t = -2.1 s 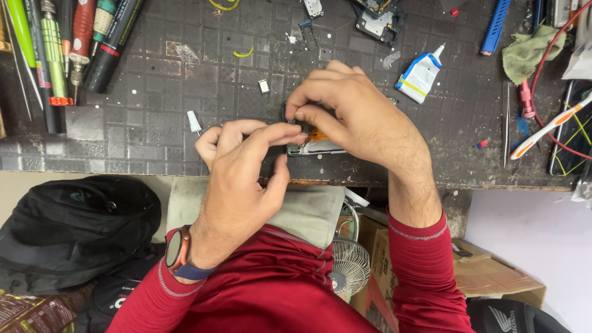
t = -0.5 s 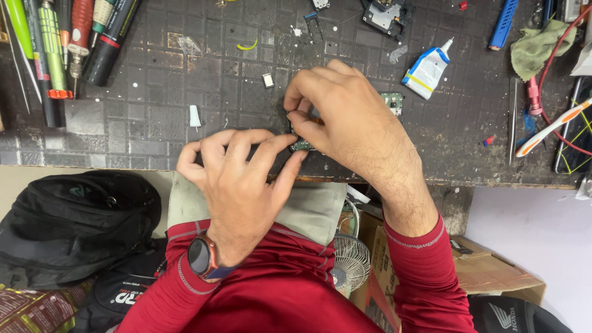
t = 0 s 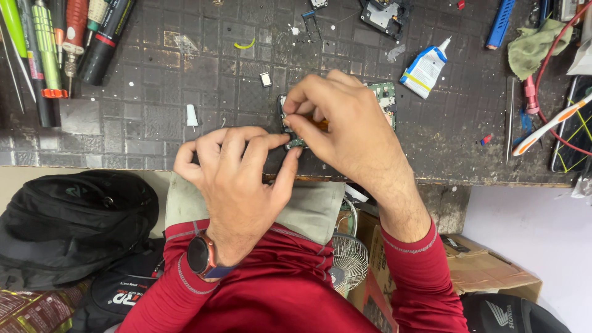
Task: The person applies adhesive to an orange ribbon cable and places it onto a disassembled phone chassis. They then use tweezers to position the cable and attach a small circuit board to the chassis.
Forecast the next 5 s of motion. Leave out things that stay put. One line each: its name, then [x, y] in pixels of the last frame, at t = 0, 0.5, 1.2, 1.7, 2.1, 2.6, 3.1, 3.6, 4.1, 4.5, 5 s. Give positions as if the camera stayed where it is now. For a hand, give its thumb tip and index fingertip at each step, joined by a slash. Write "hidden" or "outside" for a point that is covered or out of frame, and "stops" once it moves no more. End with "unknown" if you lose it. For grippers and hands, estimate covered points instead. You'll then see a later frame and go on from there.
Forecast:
phone chassis with orange ribbon cable: [337, 117] [334, 116] [323, 116] [324, 120] [331, 123] [313, 102] [315, 120] [316, 124] stops
left hand: [294, 152]/[279, 142] [290, 156]/[274, 130] [280, 153]/[275, 144] [280, 155]/[275, 148] [280, 156]/[272, 134] [280, 94]/[297, 81] [282, 98]/[305, 89] [287, 98]/[306, 91] [282, 95]/[306, 96] [283, 96]/[308, 90] [287, 96]/[310, 95]
right hand: [289, 122]/[296, 109] [296, 144]/[291, 121] [289, 150]/[280, 125] [323, 160]/[323, 90] [326, 156]/[331, 91] [298, 133]/[350, 86] [308, 130]/[335, 85] [313, 126]/[317, 109] [318, 124]/[314, 107] [326, 98]/[334, 89] [321, 95]/[328, 88]

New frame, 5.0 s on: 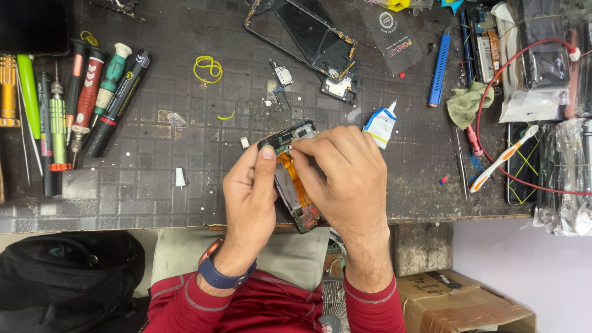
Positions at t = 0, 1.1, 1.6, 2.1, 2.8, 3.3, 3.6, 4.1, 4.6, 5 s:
phone chassis with orange ribbon cable: [296, 177] [305, 180] [302, 185] [301, 186] [300, 189] stops
tiny flex connector component: [290, 146] [358, 153] hidden hidden hidden hidden hidden hidden hidden hidden
left hand: [267, 151]/[288, 149] [278, 152]/[296, 139] [279, 152]/[298, 148] [277, 150]/[299, 145] [287, 150]/[306, 142] [287, 152]/[303, 152] [289, 153]/[304, 156] [287, 156]/[307, 153] [287, 156]/[305, 151] [287, 155]/[306, 146]
right hand: [295, 150]/[301, 145] [365, 156]/[371, 145] [309, 141]/[310, 138] [306, 142]/[310, 136] [310, 157]/[312, 144] [308, 152]/[311, 142] [312, 155]/[315, 142] [313, 153]/[317, 140] [311, 153]/[317, 135] [318, 152]/[318, 135]

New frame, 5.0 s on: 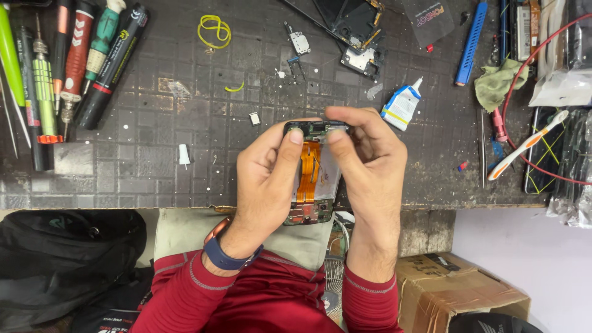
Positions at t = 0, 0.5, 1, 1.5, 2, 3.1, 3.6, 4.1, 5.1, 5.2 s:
phone chassis with orange ribbon cable: [313, 173] [313, 173] [299, 170] [266, 200] [291, 207] [308, 172] [331, 155] stops
left hand: [297, 133]/[318, 124] [300, 136]/[319, 126] [262, 139]/[283, 126] [216, 193]/[228, 169] [252, 214]/[238, 192] [269, 197]/[250, 175] [276, 199]/[261, 180] [299, 207]/[277, 163] [295, 207]/[284, 157] [294, 204]/[283, 158]
right hand: [330, 132]/[331, 113] [339, 143]/[344, 108] [280, 218]/[342, 176] [279, 242]/[315, 192] [322, 242]/[322, 185] [345, 173]/[365, 129] [397, 134]/[399, 122] [396, 130]/[398, 120] [393, 129]/[393, 125] [397, 130]/[396, 127]

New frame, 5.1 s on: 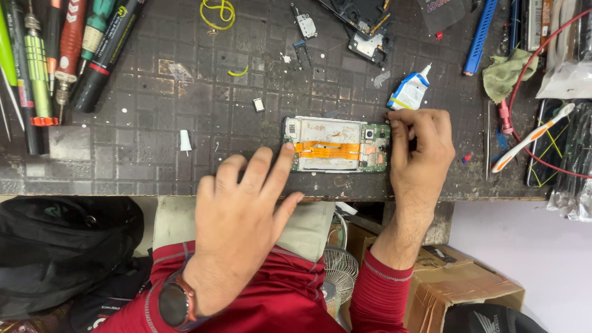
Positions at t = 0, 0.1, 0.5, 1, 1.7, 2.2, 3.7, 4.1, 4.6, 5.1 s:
tiny flex connector component: [388, 119] [390, 120] [387, 120] [385, 121] [387, 124] hidden [301, 147] [298, 145] [294, 145] [305, 144]
left hand: [297, 198]/[286, 146] [295, 194]/[286, 147] [306, 166]/[285, 140] [305, 161]/[290, 143] [298, 177]/[297, 165] [290, 199]/[301, 170] [299, 195]/[312, 172] [300, 197]/[311, 175] [299, 197]/[308, 175] [294, 193]/[309, 171]
right hand: [396, 120]/[397, 115] [400, 121]/[400, 118] [398, 121]/[397, 112] [390, 127]/[394, 120] [393, 125]/[399, 126] [414, 122]/[410, 121] [322, 155]/[324, 147] [320, 156]/[326, 146] [312, 157]/[318, 147] [321, 150]/[321, 134]

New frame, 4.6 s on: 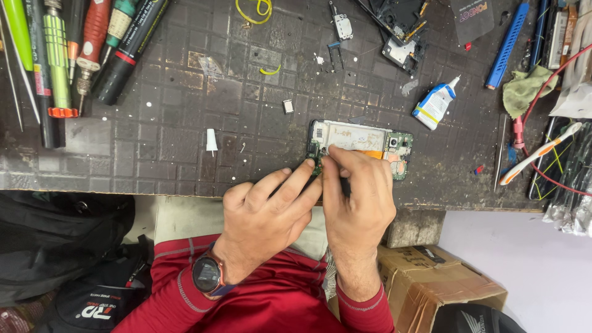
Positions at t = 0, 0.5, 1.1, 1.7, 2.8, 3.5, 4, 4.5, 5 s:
phone chassis with orange ribbon cable: [360, 151] [356, 149] [350, 147] stops
left hand: [307, 197]/[320, 176] [303, 193]/[322, 172] [300, 188]/[321, 169] [295, 188]/[315, 167] [294, 191]/[313, 170] [297, 191]/[308, 165] [289, 190]/[313, 155] [288, 185]/[306, 153] [288, 187]/[303, 155]
right hand: [326, 158]/[335, 149] [337, 152]/[339, 136] [320, 141]/[324, 132] [315, 139]/[323, 134] [330, 155]/[320, 141] [331, 162]/[316, 144] [340, 165]/[317, 141] [345, 168]/[318, 140] [344, 168]/[318, 141]

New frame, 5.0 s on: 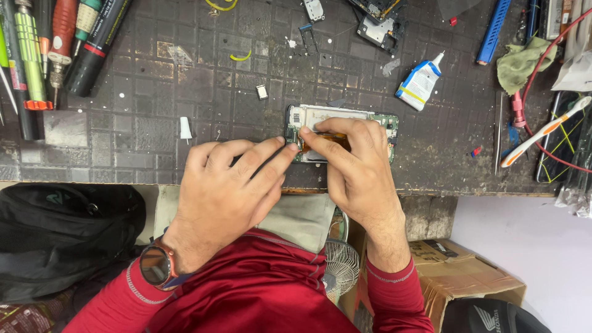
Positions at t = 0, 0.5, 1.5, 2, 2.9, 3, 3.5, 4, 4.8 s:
right hand: [336, 158]/[306, 131] [336, 159]/[304, 131] [330, 157]/[300, 128] [329, 157]/[301, 126] [329, 156]/[301, 127] [330, 156]/[301, 127] [331, 155]/[303, 128] [325, 154]/[300, 127] [318, 163]/[296, 141]

